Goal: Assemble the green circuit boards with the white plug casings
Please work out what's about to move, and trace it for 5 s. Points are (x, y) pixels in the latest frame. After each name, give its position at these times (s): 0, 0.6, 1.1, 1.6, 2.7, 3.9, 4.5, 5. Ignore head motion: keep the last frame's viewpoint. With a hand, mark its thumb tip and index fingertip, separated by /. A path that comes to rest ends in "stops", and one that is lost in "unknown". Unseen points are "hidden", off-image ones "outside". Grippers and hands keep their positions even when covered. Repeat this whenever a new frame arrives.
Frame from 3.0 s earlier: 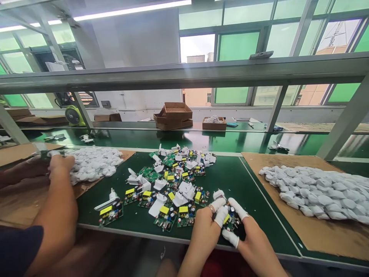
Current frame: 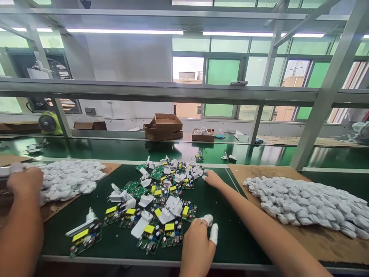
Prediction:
green circuit board with white plug: hidden (197, 173) (213, 171) (216, 213) (212, 212) (220, 218) stops
left hand: (212, 227)/(213, 219) (208, 225)/(212, 222) (210, 221)/(204, 208) (216, 209)/(216, 205) (216, 209)/(217, 207) (232, 224)/(221, 204) (229, 222)/(222, 205) (220, 212)/(219, 204)
right hand: (203, 177)/(204, 175) (201, 173)/(203, 172) (215, 167)/(214, 169) (225, 182)/(219, 186) (220, 223)/(214, 216) (221, 215)/(213, 204) (224, 214)/(215, 203) (221, 222)/(214, 201)

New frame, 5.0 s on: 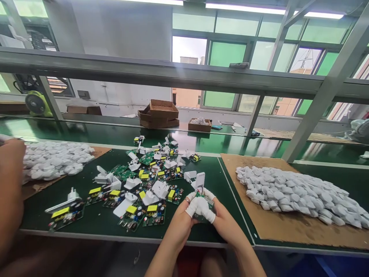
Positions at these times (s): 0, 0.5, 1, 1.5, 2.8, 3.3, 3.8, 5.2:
green circuit board with white plug: (201, 205) (203, 206) (201, 200) (203, 204) (195, 207) (197, 207) (196, 205) (212, 209)
soft white pad: hidden hidden hidden hidden (265, 181) (200, 230) (205, 198) hidden
left hand: (201, 197)/(203, 190) (211, 209)/(208, 191) (205, 202)/(204, 190) (205, 207)/(201, 200) (206, 203)/(200, 188) (209, 205)/(204, 196) (210, 208)/(207, 192) (205, 199)/(207, 192)
right hand: (200, 207)/(198, 187) (206, 196)/(199, 191) (263, 196)/(259, 193) (267, 195)/(260, 190) (273, 187)/(266, 191) (201, 236)/(194, 225) (208, 198)/(205, 191) (206, 219)/(206, 193)

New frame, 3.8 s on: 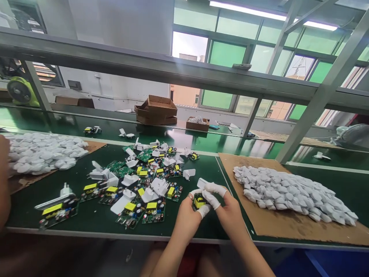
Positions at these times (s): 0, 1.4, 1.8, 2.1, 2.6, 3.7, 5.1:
green circuit board with white plug: (200, 202) (219, 206) (223, 204) (226, 205) (225, 208) (225, 217) (198, 147)
green circuit board with white plug: (174, 191) (174, 191) (174, 191) (174, 191) (174, 191) (174, 191) (185, 199)
left hand: (210, 206)/(207, 190) (206, 197)/(207, 190) (205, 196)/(209, 191) (206, 204)/(207, 192) (204, 203)/(206, 198) (199, 218)/(202, 220) (188, 212)/(202, 200)
right hand: (209, 196)/(206, 188) (206, 217)/(206, 191) (207, 215)/(208, 189) (207, 218)/(206, 192) (207, 217)/(205, 193) (206, 230)/(201, 199) (250, 198)/(243, 194)

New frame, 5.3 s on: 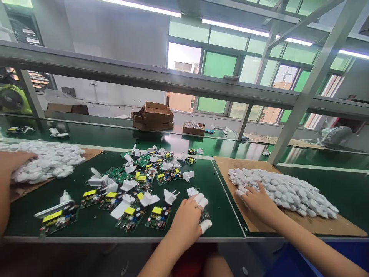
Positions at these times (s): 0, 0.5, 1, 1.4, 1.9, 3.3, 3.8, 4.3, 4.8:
green circuit board with white plug: (202, 214) (198, 189) (195, 192) (200, 197) (201, 198) (208, 202) (203, 199) (204, 200) (206, 202)
soft white pad: hidden (244, 193) (220, 204) (215, 199) (209, 203) (217, 204) (216, 197) (210, 200) (203, 204)
soft white pad: hidden hidden (223, 196) (219, 191) (212, 218) (225, 223) (216, 208) (218, 201) (220, 194)
left hand: (207, 220)/(209, 202) (193, 193)/(192, 179) (190, 189)/(192, 188) (197, 192)/(196, 184) (207, 195)/(203, 186) (217, 207)/(213, 191) (203, 192)/(202, 190) (208, 195)/(204, 189) (205, 194)/(204, 188)
right hand: (250, 197)/(241, 198) (251, 200)/(239, 193) (221, 214)/(216, 200) (211, 193)/(208, 189) (209, 203)/(201, 191) (220, 196)/(206, 194) (217, 194)/(213, 187) (216, 196)/(211, 186) (206, 202)/(202, 188)

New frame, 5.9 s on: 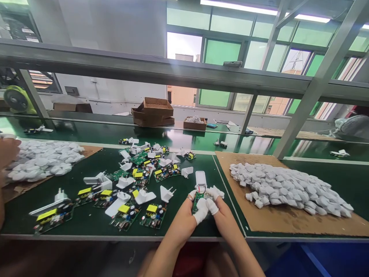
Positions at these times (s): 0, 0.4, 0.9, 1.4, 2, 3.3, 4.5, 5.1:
left hand: (213, 206)/(207, 188) (212, 209)/(206, 188) (208, 199)/(208, 187) (211, 206)/(209, 188) (214, 210)/(209, 187) (212, 202)/(207, 188) (205, 220)/(206, 184) (212, 202)/(204, 190)
right hand: (207, 198)/(201, 189) (205, 200)/(201, 190) (207, 197)/(202, 188) (212, 196)/(203, 190) (205, 200)/(201, 190) (210, 198)/(202, 187) (199, 211)/(201, 187) (237, 198)/(234, 188)

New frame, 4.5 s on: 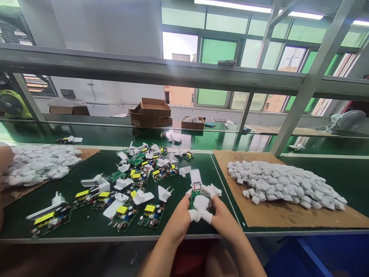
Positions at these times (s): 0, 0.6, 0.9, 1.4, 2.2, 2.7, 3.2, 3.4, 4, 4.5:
green circuit board with white plug: (199, 201) (197, 200) (192, 191) (192, 195) (199, 196) (201, 197) (200, 197) (200, 198) (199, 198) (203, 200)
soft white pad: (201, 203) (199, 202) (196, 189) hidden hidden hidden hidden hidden hidden hidden
left hand: (201, 218)/(203, 183) (208, 201)/(201, 188) (188, 191)/(187, 178) (196, 195)/(188, 179) (206, 203)/(199, 185) (207, 204)/(203, 186) (205, 204)/(201, 181) (205, 204)/(201, 181) (204, 202)/(200, 185) (200, 191)/(198, 180)
right hand: (196, 210)/(198, 185) (234, 196)/(231, 186) (250, 203)/(246, 199) (251, 204)/(245, 199) (210, 190)/(209, 180) (213, 193)/(208, 182) (204, 193)/(199, 185) (205, 195)/(200, 186) (208, 194)/(206, 179) (200, 206)/(206, 186)

